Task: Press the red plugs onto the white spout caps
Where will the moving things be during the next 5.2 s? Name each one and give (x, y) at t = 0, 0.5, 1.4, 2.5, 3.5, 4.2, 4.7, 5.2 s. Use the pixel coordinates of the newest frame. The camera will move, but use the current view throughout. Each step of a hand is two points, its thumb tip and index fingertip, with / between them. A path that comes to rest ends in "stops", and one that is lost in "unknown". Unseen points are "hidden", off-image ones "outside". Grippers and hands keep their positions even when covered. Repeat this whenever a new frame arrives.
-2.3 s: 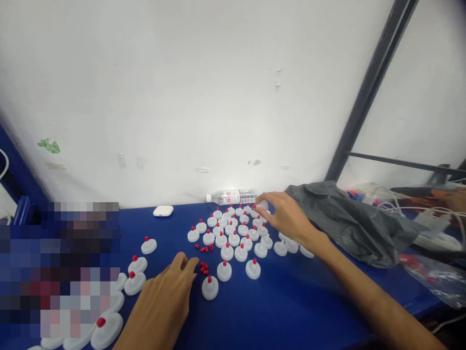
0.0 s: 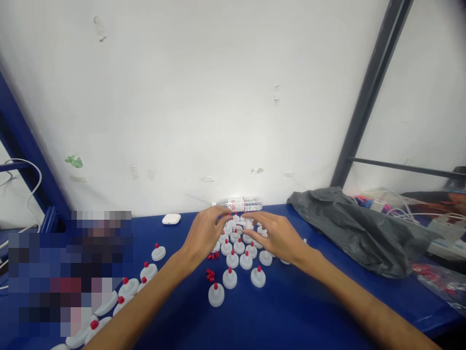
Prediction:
white spout cap: (248, 225) (243, 235) (242, 238) (275, 208) (281, 228) stops
white spout cap: (288, 243) (288, 243) (288, 243) (288, 243) (288, 241) (260, 229) (249, 253) (251, 248)
small red plug: hidden hidden (231, 238) (269, 204) (281, 223) stops
left hand: (234, 215)/(232, 213) (219, 229)/(228, 229) (226, 237)/(232, 239) unknown
right hand: (244, 232)/(237, 217) (238, 246)/(232, 226) (239, 248)/(231, 225) (269, 209)/(269, 206) (286, 241)/(285, 238) (256, 233)/(255, 231) (246, 266)/(249, 250) (245, 263)/(248, 247)

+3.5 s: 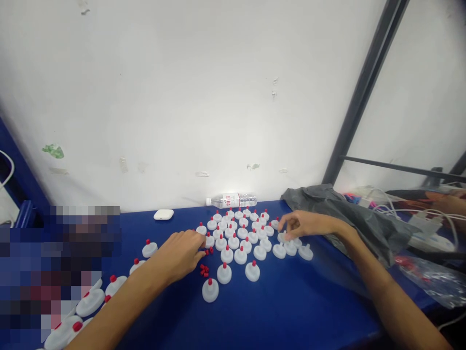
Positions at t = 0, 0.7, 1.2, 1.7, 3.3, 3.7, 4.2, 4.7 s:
white spout cap: (282, 236) (255, 225) (245, 249) (246, 243) (280, 210) (278, 232) stops
white spout cap: (296, 242) (296, 242) (296, 242) (296, 242) (296, 242) (296, 242) (295, 240) (286, 213)
small red plug: hidden hidden hidden (239, 242) (274, 209) (280, 225) stops
left hand: (204, 254)/(200, 250) (215, 236)/(221, 233) unknown
right hand: (281, 236)/(279, 233) (252, 228)/(251, 226) (241, 261)/(245, 245) (241, 259)/(244, 242) (273, 212)/(274, 213) (278, 230)/(278, 231) (295, 242)/(292, 238) (284, 216)/(282, 215)

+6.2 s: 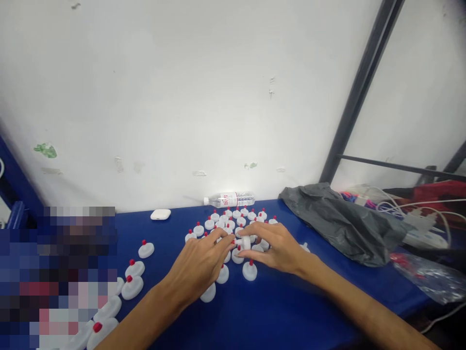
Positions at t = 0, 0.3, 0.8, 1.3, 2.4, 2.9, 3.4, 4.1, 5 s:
white spout cap: (245, 242) (244, 243) (239, 237) (282, 198) (284, 229) stops
white spout cap: (304, 248) (304, 248) (304, 248) (304, 248) (300, 248) (278, 210) (246, 235) (242, 244) (264, 214)
small red plug: (236, 241) (234, 240) (229, 237) (275, 196) (285, 223) (285, 223) hidden hidden hidden
small red plug: hidden hidden hidden hidden hidden hidden hidden (234, 242) (255, 213)
left hand: (226, 245)/(235, 242) (219, 245)/(230, 247) (224, 239)/(229, 241) (211, 254)/(207, 250) unknown
right hand: (240, 257)/(238, 237) (240, 256)/(234, 231) (238, 244)/(228, 232) (275, 199)/(276, 197) (296, 252)/(296, 245) (280, 213)/(276, 212) (245, 243)/(238, 228) (241, 255)/(234, 230) (259, 216)/(253, 214)

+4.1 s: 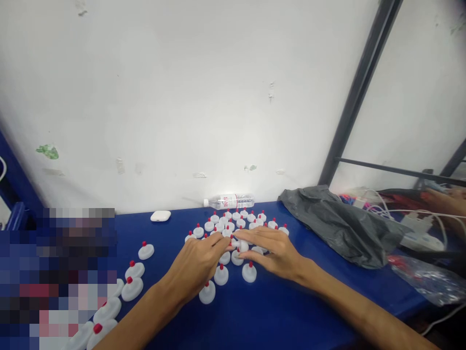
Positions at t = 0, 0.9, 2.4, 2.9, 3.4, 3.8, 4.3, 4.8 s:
white spout cap: (242, 245) (265, 215) hidden hidden hidden hidden hidden hidden
white spout cap: (287, 250) (287, 250) (285, 250) (259, 226) (246, 244) (244, 243) stops
small red plug: (234, 243) (255, 214) hidden hidden hidden hidden hidden hidden
left hand: (225, 243)/(229, 249) (208, 239)/(206, 243) (214, 243)/(216, 243) unknown
right hand: (241, 256)/(235, 232) (259, 217)/(253, 215) (288, 259)/(281, 249) (259, 231)/(253, 224) (244, 252)/(233, 240) (244, 251)/(233, 236) (247, 251)/(237, 228) (244, 249)/(231, 234)

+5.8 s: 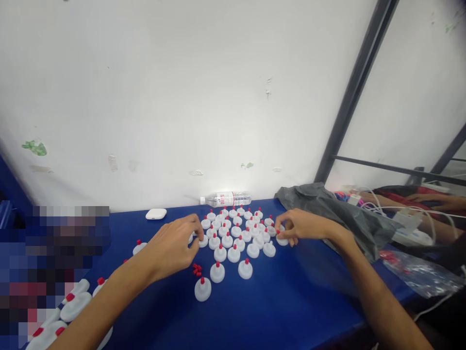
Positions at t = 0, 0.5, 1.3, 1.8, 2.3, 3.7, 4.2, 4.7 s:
white spout cap: (269, 249) (269, 249) (266, 234) (249, 248) (242, 254) (255, 223) (270, 228) (273, 250)
small red plug: hidden hidden hidden (228, 242) (235, 251) (249, 219) (266, 219) (274, 243)
left hand: (194, 238)/(201, 243) (193, 260)/(194, 264) (204, 240)/(211, 244) (226, 239)/(231, 243) (233, 251)/(239, 255) (204, 252)/(206, 260) (210, 265)/(198, 271) (213, 254)/(203, 261)
right hand: (276, 238)/(281, 238) (274, 235)/(278, 237) (265, 229)/(270, 230) (240, 261)/(248, 247) (238, 271)/(247, 255) (248, 228)/(248, 221) (262, 223)/(267, 224) (266, 232)/(266, 239)

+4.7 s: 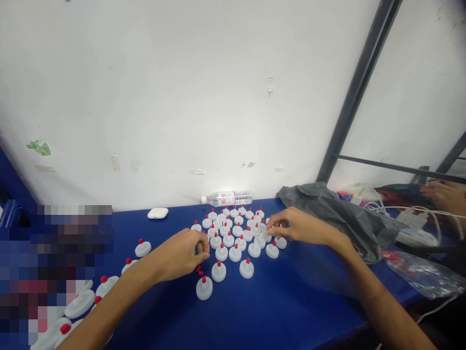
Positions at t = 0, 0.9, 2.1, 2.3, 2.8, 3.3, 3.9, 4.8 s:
white spout cap: (260, 241) (260, 223) (249, 247) (245, 242) (241, 252) (256, 224) (261, 233) hidden
small red plug: hidden hidden hidden (236, 243) (243, 230) (249, 220) (258, 227) hidden
left hand: (214, 254)/(204, 260) (217, 234)/(222, 235) (234, 249)/(242, 247) (227, 243)/(237, 239) (212, 255)/(231, 254) unknown
right hand: (268, 232)/(268, 239) (264, 221)/(267, 226) (242, 268)/(248, 250) (242, 254)/(240, 238) (239, 261)/(243, 260) (249, 229)/(247, 222) (254, 231)/(258, 232) (252, 253)/(251, 251)

